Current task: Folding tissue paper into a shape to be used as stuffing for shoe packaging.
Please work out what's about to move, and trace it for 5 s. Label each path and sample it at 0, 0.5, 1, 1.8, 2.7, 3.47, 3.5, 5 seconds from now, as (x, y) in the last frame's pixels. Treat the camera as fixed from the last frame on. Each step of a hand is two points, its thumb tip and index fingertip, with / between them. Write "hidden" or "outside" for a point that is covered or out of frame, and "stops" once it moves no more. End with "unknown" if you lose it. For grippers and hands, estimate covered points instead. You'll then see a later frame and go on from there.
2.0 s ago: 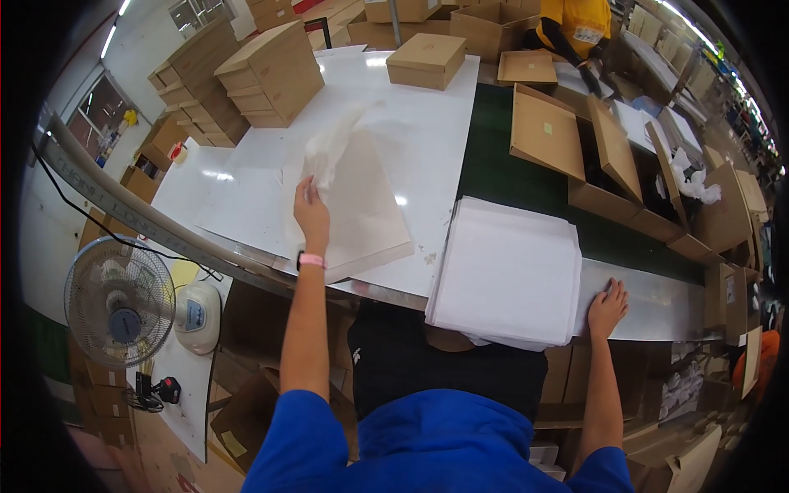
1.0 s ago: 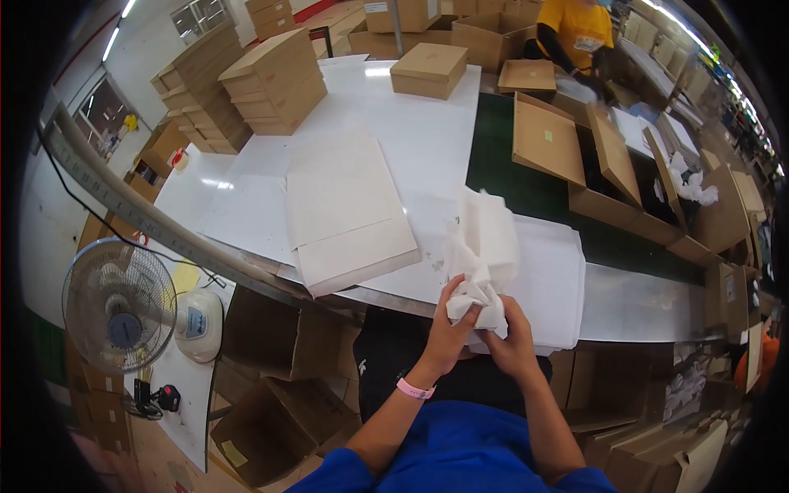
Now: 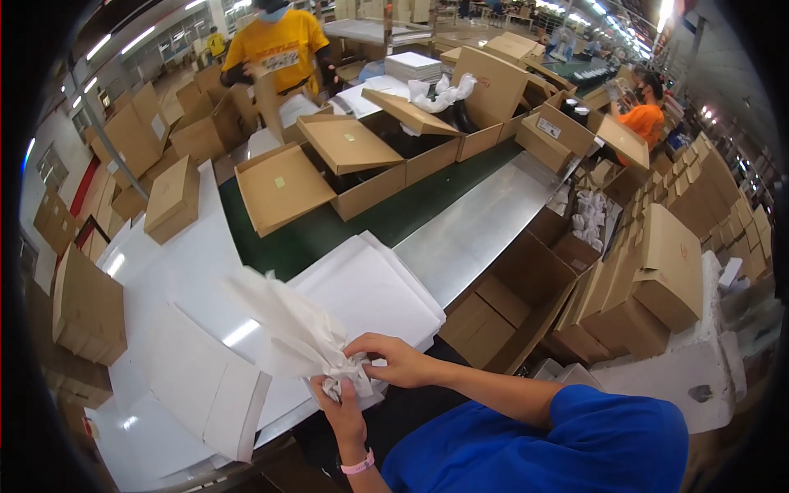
cream tissue paper sheet: (306, 335) (321, 316) (337, 294) (330, 296) (329, 295) (344, 320) (344, 320) (334, 300)
white tissue paper sheet: (372, 293) (372, 293) (372, 293) (372, 293) (369, 348) (386, 353) (385, 354) (377, 313)
left hand: (341, 381)/(332, 370) (344, 363)/(341, 349) (357, 372)/(353, 362) (354, 353)/(342, 343) (347, 354)/(344, 345) (382, 366)/(370, 342) (382, 366)/(371, 343) (365, 321)/(359, 311)
right hand: (364, 371)/(346, 352) (369, 373)/(352, 341) (378, 332)/(368, 315) (374, 340)/(350, 317) (374, 340)/(348, 319) (392, 362)/(376, 342) (393, 362)/(376, 342) (374, 317)/(369, 310)

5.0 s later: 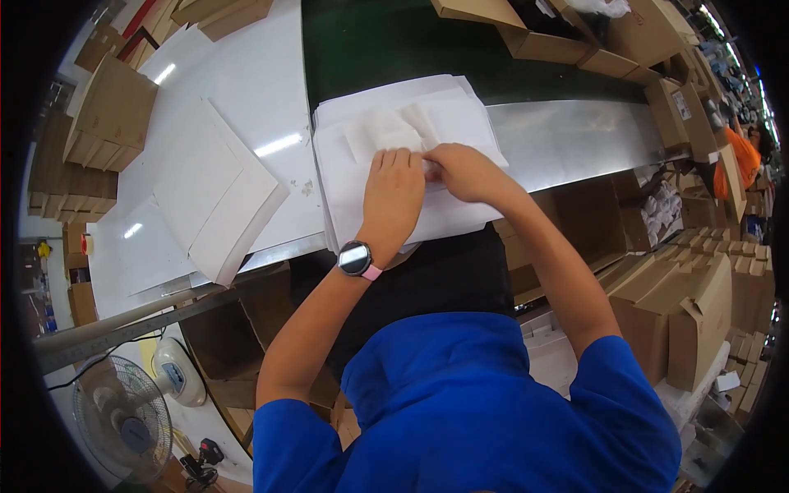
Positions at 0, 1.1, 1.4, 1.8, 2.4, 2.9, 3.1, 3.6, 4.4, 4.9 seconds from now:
cream tissue paper sheet: (392, 136) (388, 171) (380, 178) (369, 180) (366, 176) (374, 179) (383, 179) (386, 179) hidden hidden
white tissue paper sheet: (432, 170) (419, 192) (416, 197) (410, 193) (414, 194) (402, 206) (404, 206) (404, 205) (408, 194) (412, 190)
left hand: (418, 172)/(416, 158) (421, 213)/(416, 187) (419, 219)/(414, 194) (420, 215)/(412, 196) (409, 210)/(413, 185) (344, 168)/(340, 151) (343, 177)/(335, 169) (375, 190)/(368, 164) (412, 206)/(405, 188) (402, 210)/(393, 184)
right hand: (431, 172)/(427, 163) (418, 175)/(410, 167) (413, 182)/(414, 185) (400, 179)/(414, 186) (422, 208)/(415, 185) (423, 226)/(411, 197) (424, 225)/(413, 195) (422, 225)/(412, 195) (419, 223)/(411, 194) (412, 208)/(417, 188)

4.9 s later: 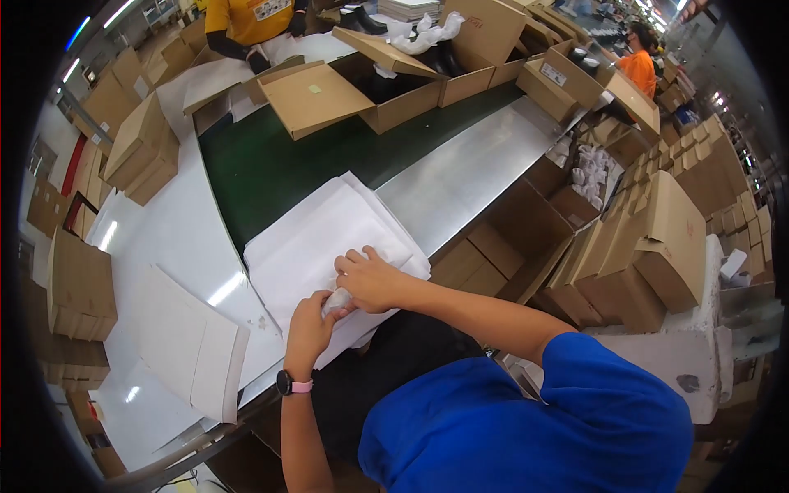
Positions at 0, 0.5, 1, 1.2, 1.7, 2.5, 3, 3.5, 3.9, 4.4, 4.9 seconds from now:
white tissue paper sheet: (345, 290) (333, 280) (336, 264) (292, 289) (331, 330) (307, 322) (327, 323) (324, 323) (338, 334) (356, 342) (354, 360)
left hand: (343, 311)/(327, 292) (328, 299)/(320, 284) (315, 299)/(312, 282) (321, 317)/(318, 307) (320, 327)/(338, 295) (297, 341)/(305, 321) (328, 357)/(323, 326) (375, 362)/(354, 321) (342, 348)/(340, 326) (345, 350)/(357, 337) (319, 339)/(344, 320)
right hand: (351, 305)/(348, 287) (332, 291)/(340, 279) (326, 279)/(318, 265) (321, 297)/(316, 276) (342, 353)/(339, 340) (337, 370)/(319, 379) (344, 354)/(322, 327) (344, 348)/(329, 283) (333, 317)/(330, 285) (336, 317)/(325, 314) (355, 349)/(327, 335)

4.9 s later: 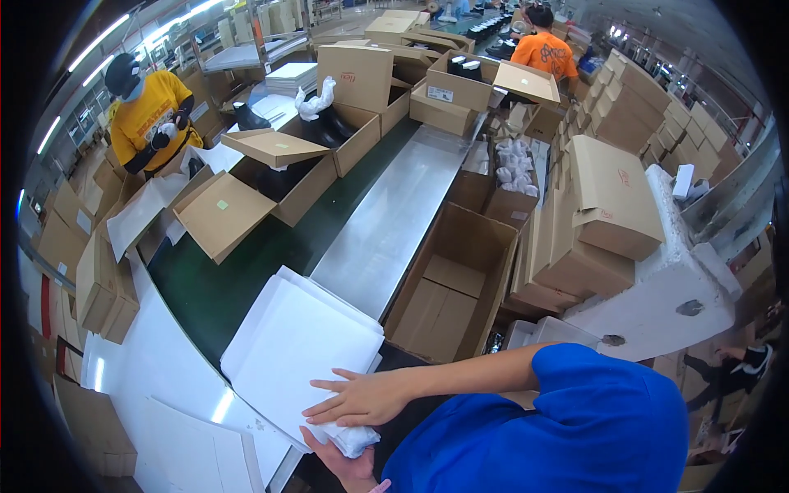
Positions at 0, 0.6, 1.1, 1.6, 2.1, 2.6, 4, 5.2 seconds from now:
white tissue paper sheet: (345, 434) (317, 412) (334, 432) (334, 425) (352, 440) (354, 455) (337, 454) (358, 124)
left hand: (309, 425)/(325, 402) (313, 422)/(297, 408) (341, 438)/(307, 413) (329, 422)/(308, 405) (345, 439)/(310, 409) (342, 452)/(305, 414) (346, 449)/(308, 420) (259, 465)/(252, 454)
right hand: (339, 426)/(312, 421) (328, 410)/(319, 401) (347, 436)/(324, 417) (344, 426)/(326, 408) (310, 401)/(331, 440) (318, 415)/(332, 444) (309, 421)/(327, 443) (360, 280)/(357, 260)

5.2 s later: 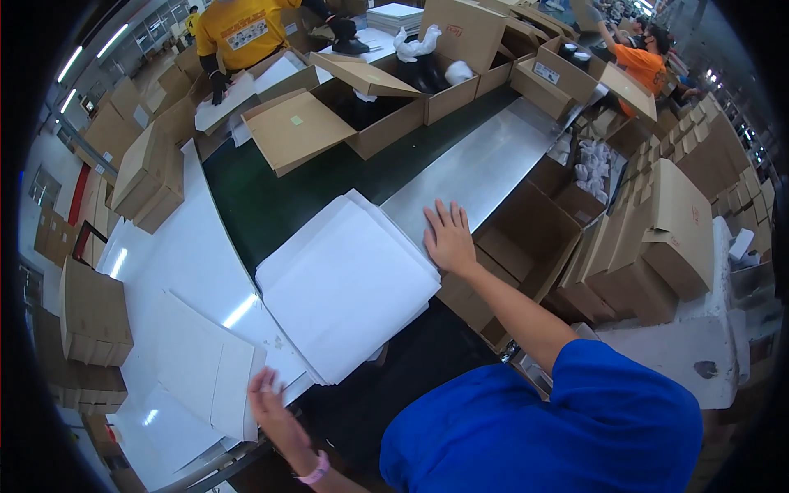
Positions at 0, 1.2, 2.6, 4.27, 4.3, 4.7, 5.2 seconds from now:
cream tissue paper sheet: (203, 364) (203, 364) (192, 365) (170, 355) (169, 355) (178, 360) (179, 359)
left hand: (265, 385)/(261, 372) (227, 370)/(210, 364) (191, 368)/(175, 368) (199, 370)/(194, 354) (205, 365)/(200, 350) (210, 349)/(205, 349) (214, 351)/(212, 352)

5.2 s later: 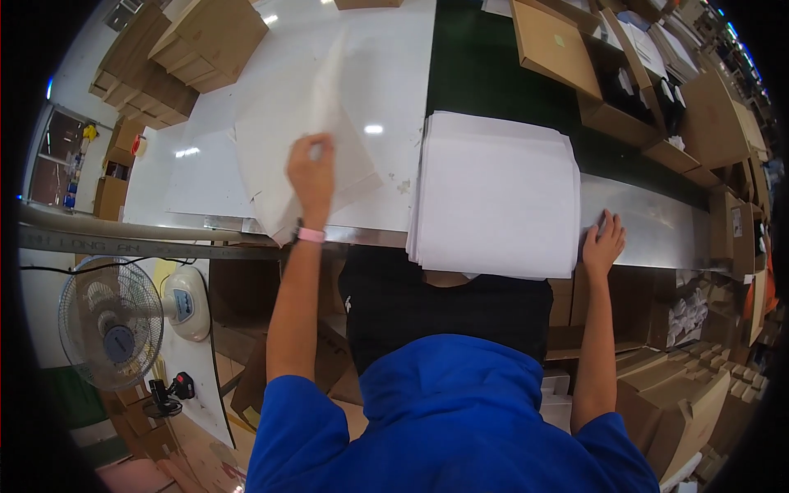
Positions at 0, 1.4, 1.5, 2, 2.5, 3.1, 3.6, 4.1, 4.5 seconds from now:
cream tissue paper sheet: (308, 117) (515, 209) (523, 209) (526, 224) (520, 186) (555, 177) (515, 171) (520, 174) (521, 173)
left hand: (335, 139)/(331, 139) (472, 242)/(472, 236) (494, 251)/(482, 246) (498, 241)/(487, 202) (508, 252)/(501, 225) (497, 258)/(495, 227) (464, 261)/(467, 254) (470, 246)/(468, 243) (493, 251)/(497, 212)
right hand: (598, 227)/(608, 212) (501, 265)/(498, 242) (500, 269)/(505, 242) (509, 272)/(528, 233) (513, 264)/(522, 231) (536, 242)/(543, 235) (512, 236)/(523, 222) (505, 252)/(520, 227) (513, 247)/(518, 219)

